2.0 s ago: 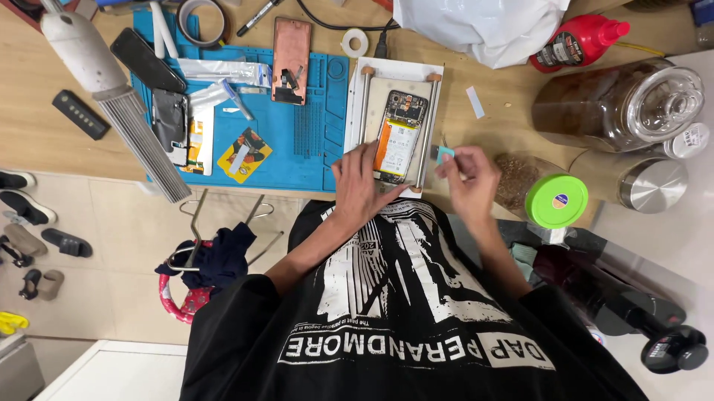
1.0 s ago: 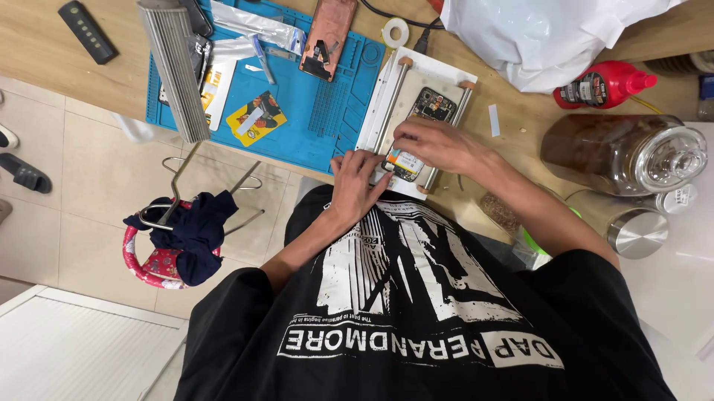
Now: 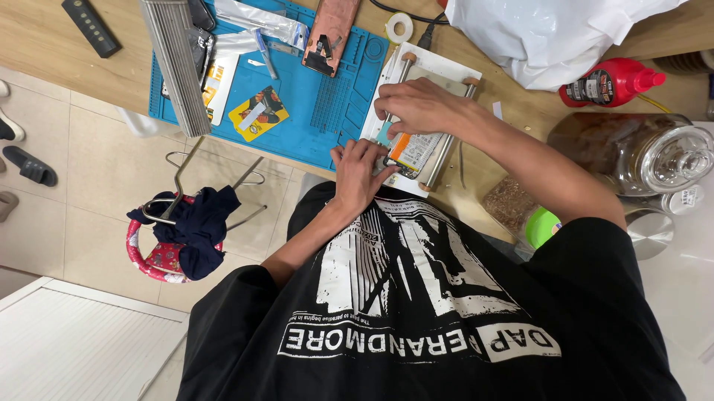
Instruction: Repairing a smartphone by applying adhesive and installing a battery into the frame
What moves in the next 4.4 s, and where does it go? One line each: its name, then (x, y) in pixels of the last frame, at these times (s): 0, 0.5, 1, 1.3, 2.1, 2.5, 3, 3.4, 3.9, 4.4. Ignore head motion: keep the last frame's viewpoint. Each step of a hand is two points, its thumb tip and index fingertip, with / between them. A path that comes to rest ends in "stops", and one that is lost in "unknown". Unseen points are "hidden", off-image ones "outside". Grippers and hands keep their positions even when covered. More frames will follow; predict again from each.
small teal pry card: (385, 135) (385, 133) (384, 133) (384, 134) (395, 128) (405, 119) (405, 119) (396, 114) stops
left hand: (398, 168)/(385, 156) (405, 167)/(388, 154) (427, 176)/(390, 153) (424, 173)/(387, 153) (419, 176)/(388, 150) (422, 172)/(394, 146) (422, 173)/(394, 148) (423, 167)/(396, 146) stops
right hand: (391, 135)/(388, 118) (389, 134)/(387, 118) (392, 134)/(386, 125) (390, 130)/(388, 128) (400, 128)/(401, 122) (408, 123)/(410, 115) (409, 124)/(411, 117) (401, 116)/(396, 106) stops

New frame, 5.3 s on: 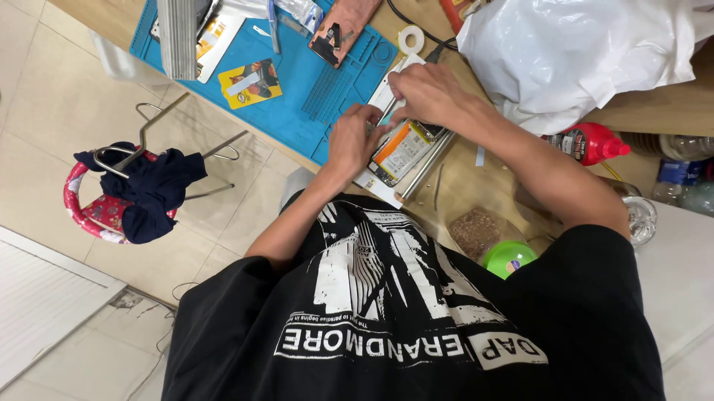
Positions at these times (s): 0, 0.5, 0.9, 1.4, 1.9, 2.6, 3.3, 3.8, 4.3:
metal tweezers: (437, 188) (437, 188) (437, 188) (437, 188) (437, 188) (483, 165) (425, 87) (396, 89) (388, 91)
right hand: (392, 125)/(404, 95) (409, 93)/(418, 81) (373, 68)/(380, 52) (420, 76)/(429, 54) (431, 197)/(444, 196) (468, 174)/(479, 168) (427, 88)/(418, 83) (396, 97)/(399, 106) (387, 101)/(396, 108)

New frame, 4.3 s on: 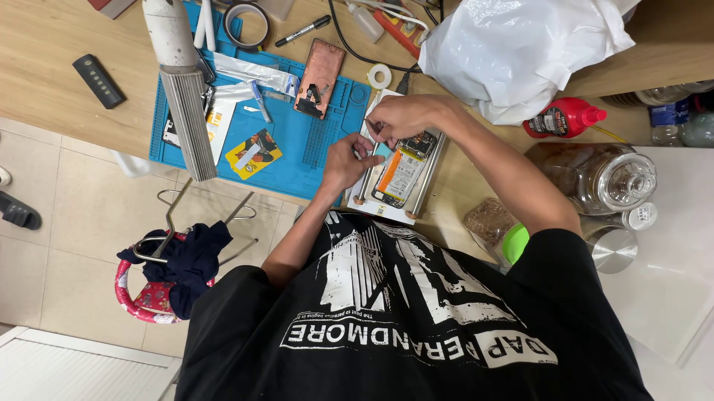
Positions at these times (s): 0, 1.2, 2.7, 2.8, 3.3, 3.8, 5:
small teal pry card: (383, 150) (322, 150) (307, 135) stops
metal tweezers: (376, 129) (372, 135) (367, 142) (368, 141) (369, 137) (372, 129) (377, 132)
left hand: (381, 159)/(370, 150) (318, 154)/(314, 152) (416, 184)/(388, 165) (417, 184)/(387, 165) (416, 185)/(386, 167) (414, 187)/(384, 163) (404, 204)/(381, 174)

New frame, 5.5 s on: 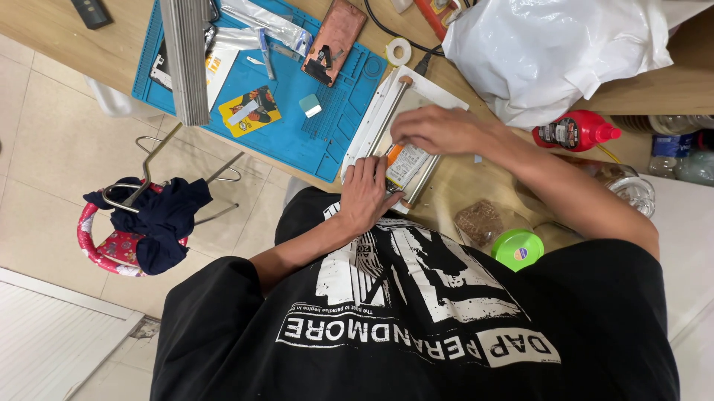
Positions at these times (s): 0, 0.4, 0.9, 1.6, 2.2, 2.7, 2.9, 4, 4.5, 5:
small teal pry card: (310, 105) (310, 105) (310, 105) (310, 105) (310, 105) (310, 105) (310, 105) (396, 170) (440, 174) (424, 168)
metal tweezers: (399, 139) (433, 118) (528, 167) (490, 187) (513, 175) stops
open smartphone with battery: (411, 154) (411, 152) (443, 154) (443, 154) (428, 150) (420, 150) stops
left hand: (401, 193)/(384, 156) (402, 195)/(385, 155) (395, 144)/(392, 127) (391, 163)/(393, 152) (404, 167)/(396, 151) (317, 122)/(310, 105) (320, 123)/(307, 100) (419, 168)/(414, 163) (400, 155)/(399, 137) (401, 158)/(401, 145)
right hand: (401, 139)/(397, 145) (426, 121)/(422, 120) (513, 158)/(514, 147) (457, 180)/(461, 179) (428, 157)/(441, 143) (448, 176)/(461, 161) (462, 183)/(475, 170) (405, 184)/(422, 168) (449, 180)/(464, 165) (434, 173)/(444, 165)

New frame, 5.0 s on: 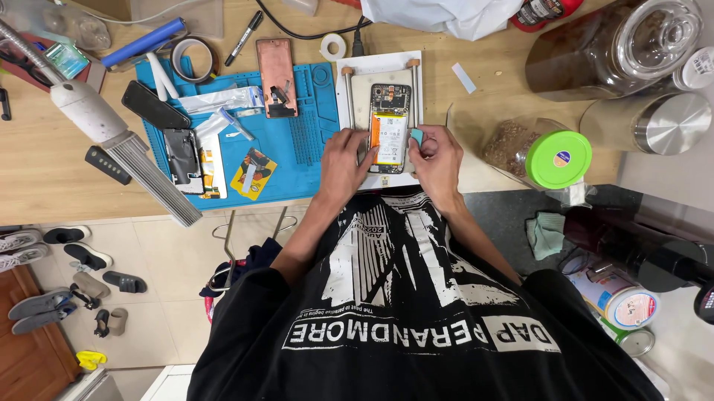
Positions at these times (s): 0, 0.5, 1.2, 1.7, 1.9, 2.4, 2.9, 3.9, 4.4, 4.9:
left hand: (376, 148)/(370, 136) (376, 145)/(370, 135) (374, 144)/(369, 136) (375, 144)/(369, 137) (375, 144)/(369, 137) (382, 170)/(381, 113) (380, 169)/(381, 113) (388, 169)/(382, 112) (387, 173)/(403, 106) (389, 181)/(401, 107)
right hand: (415, 141)/(419, 129) (414, 140)/(417, 128) (409, 136)/(411, 126) (411, 138)/(418, 134) (405, 140)/(413, 136) (410, 138)/(423, 137) (411, 140)/(416, 138) (415, 137)/(406, 137) stops

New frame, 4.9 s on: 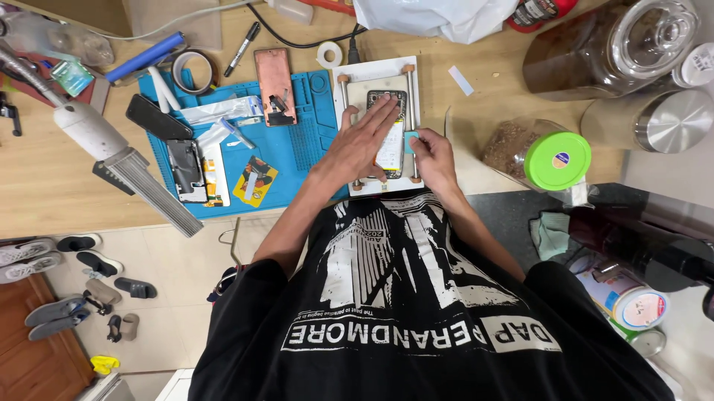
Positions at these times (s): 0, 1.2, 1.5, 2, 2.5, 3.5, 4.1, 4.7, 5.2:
small teal pry card: (411, 140) (411, 141) (411, 142) (410, 141) (410, 147) (410, 154) stops
right hand: (412, 139)/(403, 137) (411, 139)/(402, 139) (413, 140)/(404, 138) (413, 141)/(404, 141) (411, 145)/(402, 143) (412, 152)/(404, 150) stops

